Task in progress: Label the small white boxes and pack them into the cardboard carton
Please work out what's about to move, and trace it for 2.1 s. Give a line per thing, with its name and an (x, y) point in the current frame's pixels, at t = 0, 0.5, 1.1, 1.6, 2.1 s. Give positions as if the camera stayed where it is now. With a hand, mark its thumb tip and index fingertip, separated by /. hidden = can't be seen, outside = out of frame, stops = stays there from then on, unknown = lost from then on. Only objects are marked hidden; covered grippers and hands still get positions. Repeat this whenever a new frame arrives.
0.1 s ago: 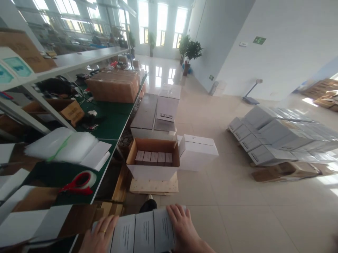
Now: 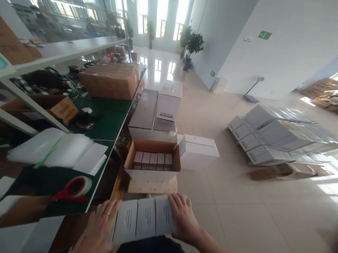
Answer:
row of five small white boxes: (145, 218) (154, 154) (154, 160) stops
left hand: (115, 234)/(121, 204) (138, 158)/(140, 145) (139, 163)/(144, 154) (139, 168)/(144, 158) (148, 168)/(152, 157)
right hand: (173, 232)/(167, 198) (169, 164)/(169, 149) (167, 169)/(166, 155) (166, 172)/(165, 159) (156, 168)/(158, 157)

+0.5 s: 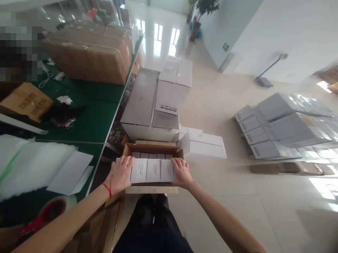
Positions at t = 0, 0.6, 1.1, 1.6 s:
left hand: (131, 179)/(134, 158) (134, 173)/(141, 159) (135, 176)/(141, 162) (146, 175)/(150, 160)
right hand: (171, 181)/(172, 159) (169, 178)/(166, 160) (167, 180)/(165, 162) (155, 175)/(157, 160)

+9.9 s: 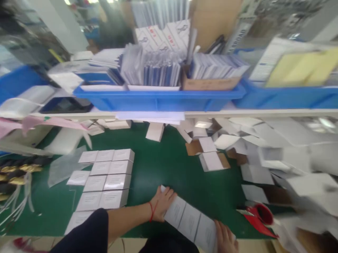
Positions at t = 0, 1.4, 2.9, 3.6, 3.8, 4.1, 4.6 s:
row of five small white boxes: (190, 221) hidden outside outside outside outside outside
left hand: (168, 220)/(177, 194) outside outside outside outside outside outside

